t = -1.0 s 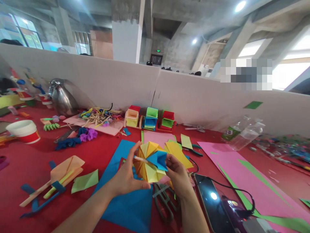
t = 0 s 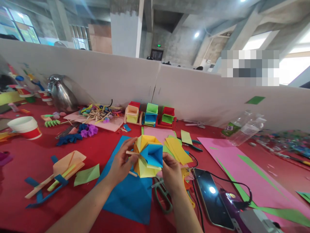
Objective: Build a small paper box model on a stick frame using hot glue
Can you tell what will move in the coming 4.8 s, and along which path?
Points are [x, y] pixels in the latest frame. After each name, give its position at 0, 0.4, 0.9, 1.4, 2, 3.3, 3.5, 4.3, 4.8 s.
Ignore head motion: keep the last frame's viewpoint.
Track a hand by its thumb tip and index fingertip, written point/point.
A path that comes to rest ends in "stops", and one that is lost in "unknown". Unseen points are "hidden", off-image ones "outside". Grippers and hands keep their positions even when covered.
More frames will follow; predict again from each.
yellow and blue paper box wheel on a stick axle: [148, 156] [144, 158] [137, 159] [139, 160] [160, 163] [148, 140] [148, 142] [139, 141] [139, 144]
stick frame with red and blue supports: [134, 174] [134, 174] [134, 174] [134, 174] [134, 174] [123, 169] [122, 167] [131, 159] [126, 165]
left hand: [136, 154]/[136, 139] [133, 153]/[135, 139] [129, 154]/[131, 143] [135, 156]/[134, 139] [119, 148]/[119, 141] [122, 159]/[123, 156] [121, 155]/[124, 149] [125, 148]/[128, 138] [126, 149]/[129, 139]
right hand: [157, 157]/[156, 156] [156, 159]/[152, 155] [152, 164]/[151, 160] [154, 161]/[152, 156] [168, 165]/[168, 162] [154, 139]/[153, 139] [155, 139]/[154, 139] [147, 138]/[149, 138] [147, 143]/[150, 141]

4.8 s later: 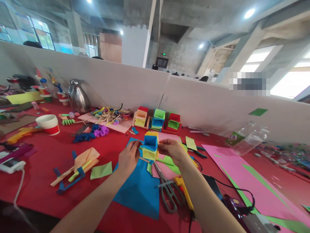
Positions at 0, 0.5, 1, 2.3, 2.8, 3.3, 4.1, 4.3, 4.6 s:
yellow and blue paper box wheel on a stick axle: [150, 146] [147, 146] [145, 144] hidden [147, 159] [145, 151] [147, 156] stops
stick frame with red and blue supports: [145, 161] hidden hidden hidden [162, 164] [159, 155] [154, 163] stops
right hand: [158, 145]/[161, 144] [154, 143]/[157, 142] [153, 149]/[155, 139] [168, 151]/[166, 143] [167, 158]/[163, 153] [170, 155]/[169, 149] [162, 160]/[160, 153] [162, 158]/[158, 155] [160, 157]/[157, 157]

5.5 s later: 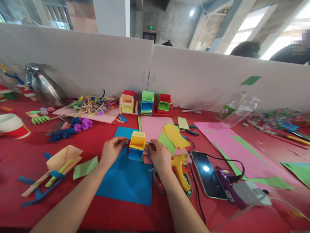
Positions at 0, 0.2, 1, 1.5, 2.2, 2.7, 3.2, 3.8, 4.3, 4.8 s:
yellow and blue paper box wheel on a stick axle: [137, 146] [136, 146] [136, 146] [138, 146] [141, 147] stops
left hand: [127, 140]/[128, 139] [127, 141]/[128, 141] [125, 142]/[128, 141] [127, 142]/[130, 143] [131, 142]/[130, 141] [132, 141]/[131, 143] [132, 141]/[129, 147] [133, 139]/[130, 148] stops
right hand: [149, 145]/[150, 141] [148, 145]/[149, 141] [152, 142]/[149, 144] [152, 142]/[150, 143] [153, 141]/[152, 141] [153, 143]/[153, 143] [153, 142]/[160, 154] [155, 142]/[158, 152] [155, 142]/[156, 151] [155, 141]/[154, 149]

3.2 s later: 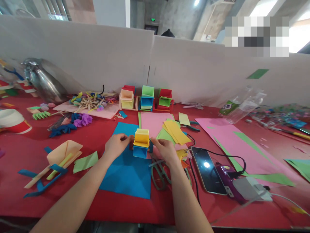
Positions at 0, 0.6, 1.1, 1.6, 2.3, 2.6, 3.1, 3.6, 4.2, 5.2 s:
yellow and blue paper box wheel on a stick axle: [141, 143] [142, 143] [143, 143] [143, 142] [144, 136] [145, 139] [143, 141] [142, 139] [143, 140] [145, 138]
stick frame with red and blue supports: [141, 150] [142, 150] [143, 150] [143, 149] [144, 143] [144, 145] [143, 149] [141, 148] stops
left hand: [131, 137]/[129, 143] [132, 134]/[129, 143] [132, 134]/[130, 143] [133, 133]/[129, 142] [134, 126]/[131, 136] [134, 131]/[133, 138] [133, 132]/[133, 138] [132, 130]/[133, 136] [133, 132]/[132, 135] [131, 134]/[133, 123]
right hand: [153, 138]/[159, 149] [155, 137]/[158, 147] [154, 137]/[156, 147] [155, 136]/[154, 144] [154, 130]/[156, 138] [155, 135]/[154, 140] [154, 136]/[154, 140] [153, 136]/[155, 140] [153, 137]/[155, 140] [156, 136]/[155, 137]

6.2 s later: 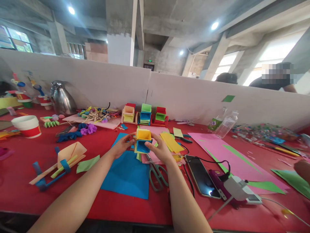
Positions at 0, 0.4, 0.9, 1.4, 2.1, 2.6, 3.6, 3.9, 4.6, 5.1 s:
yellow and blue paper box wheel on a stick axle: [143, 141] [142, 139] [138, 137] [133, 137] [129, 136] [129, 137] [134, 140] [142, 141] [143, 140] [144, 141]
left hand: [135, 140]/[137, 134] [134, 138]/[136, 134] [131, 136]/[133, 134] [130, 138]/[133, 139] [124, 132]/[132, 137] [125, 131]/[133, 132] [128, 133]/[133, 132] unknown
right hand: [146, 142]/[145, 132] [143, 144]/[144, 132] [151, 137]/[152, 128] [148, 139]/[144, 139] [142, 142]/[141, 138] [146, 142]/[145, 141] [147, 138]/[145, 143] [150, 138]/[148, 141] stops

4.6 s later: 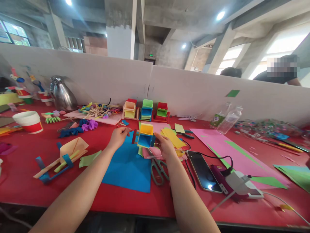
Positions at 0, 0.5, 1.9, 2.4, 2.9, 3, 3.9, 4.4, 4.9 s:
left hand: [131, 129]/[132, 132] [132, 130]/[131, 129] [108, 121]/[109, 122] [134, 132]/[133, 134] [105, 123]/[106, 126] [105, 124]/[105, 124] [133, 132]/[132, 136] stops

